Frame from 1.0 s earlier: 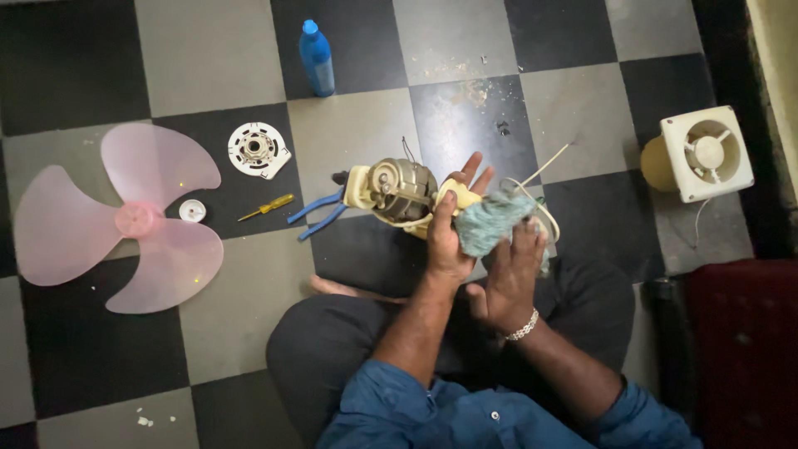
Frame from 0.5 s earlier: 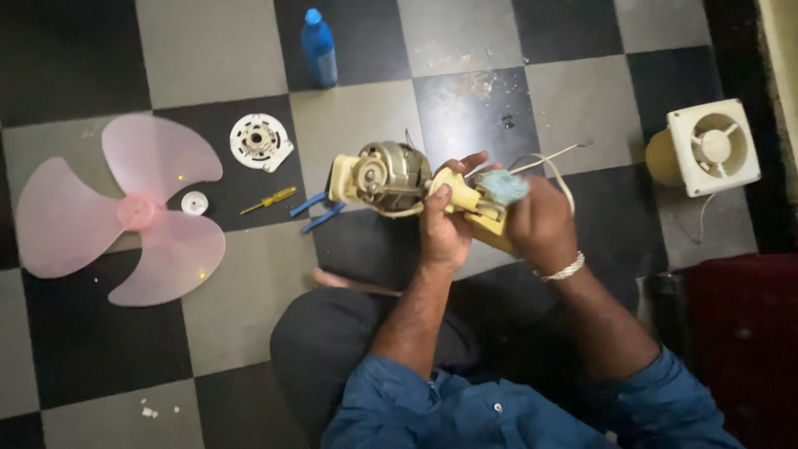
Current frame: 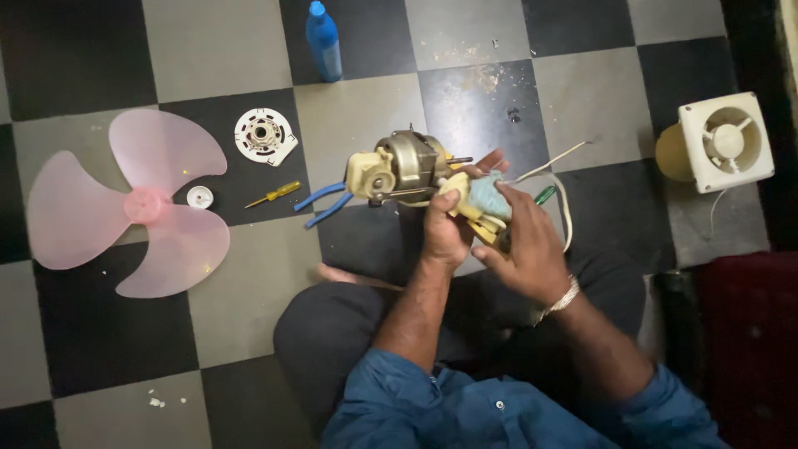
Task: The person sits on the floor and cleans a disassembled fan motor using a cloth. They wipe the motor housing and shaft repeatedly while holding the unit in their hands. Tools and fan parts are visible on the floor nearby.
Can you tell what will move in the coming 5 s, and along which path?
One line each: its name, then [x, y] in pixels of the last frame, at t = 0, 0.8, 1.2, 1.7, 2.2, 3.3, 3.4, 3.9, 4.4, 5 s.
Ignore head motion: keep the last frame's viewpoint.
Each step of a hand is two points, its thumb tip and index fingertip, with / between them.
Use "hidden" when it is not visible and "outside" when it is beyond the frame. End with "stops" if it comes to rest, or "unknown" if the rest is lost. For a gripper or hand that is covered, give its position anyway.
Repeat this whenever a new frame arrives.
fan motor with yellow stand: [436, 182] [456, 190] [464, 190] [479, 187] [482, 184] [460, 162] [465, 162] [474, 167] [446, 165] [449, 158]
blue-green cleaning cloth: [489, 197] [517, 210] [525, 221] [520, 229] [516, 231] [596, 155] [518, 156] [513, 216] [465, 180] hidden
left hand: [450, 195]/[474, 172] [442, 180]/[478, 182] [440, 183]/[484, 189] [455, 153]/[496, 185] [440, 153]/[474, 179] [435, 181]/[416, 168] [440, 183]/[422, 168] [453, 188]/[431, 173] [441, 183]/[416, 175] [444, 183]/[415, 174]
right hand: [479, 248]/[501, 190] [517, 203]/[498, 199] [516, 174]/[487, 191] [525, 180]/[495, 192] [530, 182]/[496, 169] [569, 164]/[574, 153] [527, 178]/[531, 160] [448, 233]/[448, 197] [455, 201]/[462, 166] [454, 205]/[440, 186]

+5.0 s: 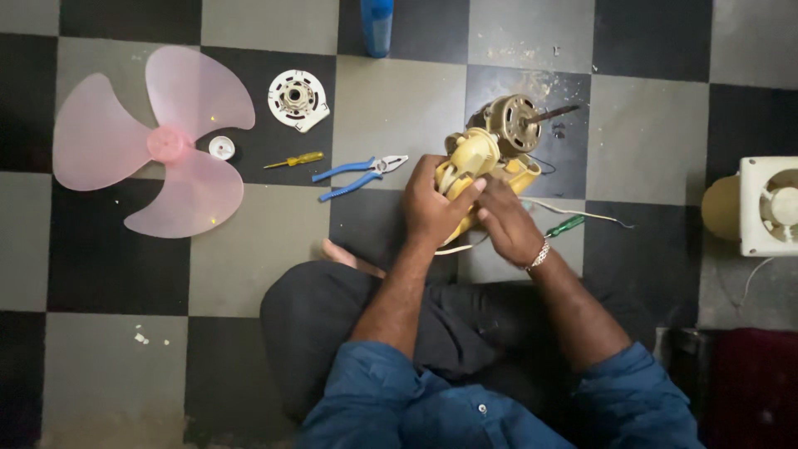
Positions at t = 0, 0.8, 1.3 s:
fan motor with yellow stand: [493, 156] [481, 160] [462, 150]
left hand: [482, 182]/[453, 166] [479, 182]/[449, 166] [455, 160]/[426, 159]
right hand: [487, 206]/[477, 183] [486, 207]/[484, 175] [451, 244]/[468, 203]

